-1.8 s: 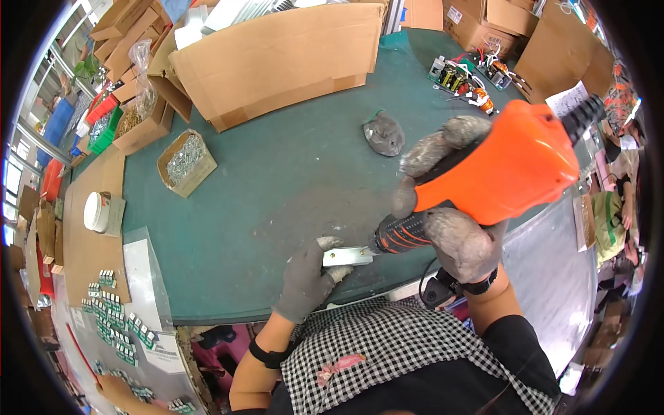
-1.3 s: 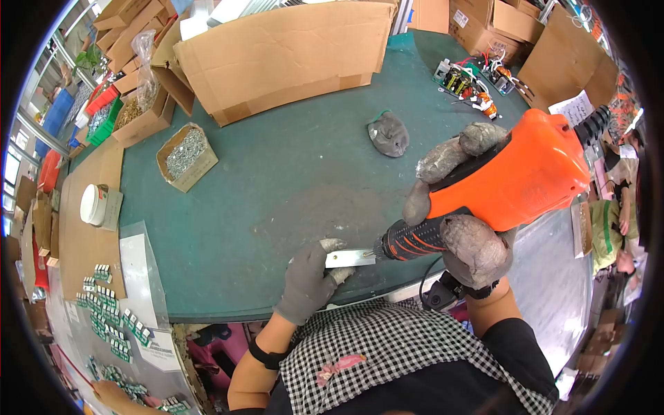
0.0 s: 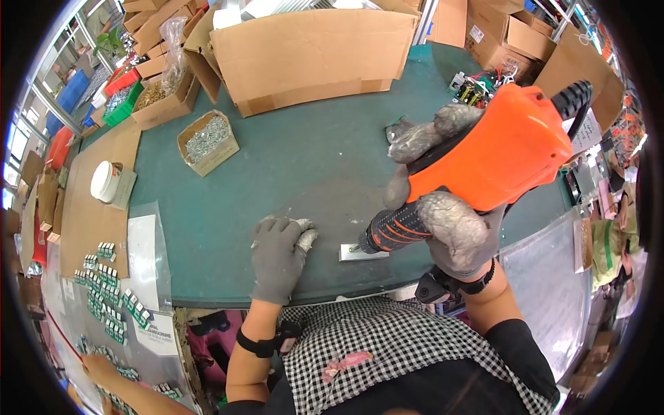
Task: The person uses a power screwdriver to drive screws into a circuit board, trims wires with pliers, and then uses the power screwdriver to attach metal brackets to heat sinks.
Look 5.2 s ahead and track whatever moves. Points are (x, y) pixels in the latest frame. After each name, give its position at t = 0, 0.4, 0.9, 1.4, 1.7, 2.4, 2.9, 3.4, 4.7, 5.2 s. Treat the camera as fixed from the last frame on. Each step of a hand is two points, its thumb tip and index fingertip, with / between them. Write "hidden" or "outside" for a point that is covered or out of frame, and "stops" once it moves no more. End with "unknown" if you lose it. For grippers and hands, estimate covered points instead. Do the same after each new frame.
orange and black power screwdriver: (467, 174) (447, 182) (448, 173) (493, 156) (480, 164) (418, 184) (418, 184) (418, 184) (501, 168) (498, 171)
aluminium heat sink: (362, 254) (349, 256) (361, 254) (364, 249) (364, 249) (364, 249) (364, 249) (367, 244) (305, 195) (305, 195)
aluminium heat sink: hidden hidden hidden hidden hidden (498, 191) (498, 191) (494, 195) (372, 241) (372, 240)
narrow metal bracket: (360, 250) (350, 253) (355, 250) (318, 212) (280, 184) stops
left hand: (319, 238)/(309, 226) (362, 265)/(348, 239) (365, 262)/(354, 235) (305, 210)/(300, 201) (328, 237)/(323, 228) (202, 145)/(203, 133) (296, 204)/(294, 185) (370, 255)/(366, 221) (371, 255)/(364, 228) (372, 256)/(366, 228)
right hand: (428, 203)/(437, 107) (367, 241)/(364, 156) (398, 233)/(407, 139) (502, 149)/(498, 100) (466, 154)/(479, 118) (453, 175)/(458, 155) (496, 202)/(516, 179) (496, 200)/(512, 190) (533, 143)/(502, 122) (472, 176)/(489, 116)

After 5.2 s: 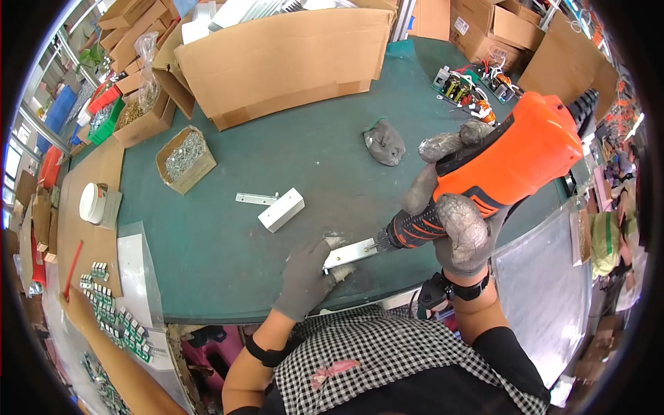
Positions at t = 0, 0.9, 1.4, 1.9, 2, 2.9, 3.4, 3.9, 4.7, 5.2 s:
orange and black power screwdriver: (482, 178) (462, 172) (480, 167) (445, 171) (454, 176) (485, 161) (497, 152) (492, 162) (440, 181) (440, 181)
aluminium heat sink: (281, 210) (281, 210) (281, 210) (281, 210) (281, 210) (281, 210) (281, 210) (281, 210) (291, 205) (332, 242)
aluminium heat sink: (351, 254) (349, 254) (347, 257) (340, 260) (339, 261) (352, 251) (352, 251) (352, 251) (352, 251) (342, 254)
narrow metal bracket: (350, 254) (349, 254) (345, 257) (337, 257) (337, 257) (327, 245) (248, 204) stops
left hand: (352, 269)/(344, 242) (351, 271)/(340, 241) (303, 254)/(297, 242) (346, 276)/(331, 243) (344, 272)/(332, 246) (325, 264)/(315, 233) (263, 214)/(252, 189) (295, 250)/(289, 241) (293, 223)/(280, 198) (342, 269)/(331, 217)
right hand: (441, 202)/(466, 124) (387, 212)/(417, 133) (427, 194)/(442, 113) (351, 239)/(357, 161) (338, 268)/(326, 216) (466, 182)/(450, 102) (508, 145)/(489, 98) (499, 147)/(488, 118) (385, 247)/(380, 201) (344, 269)/(343, 226)

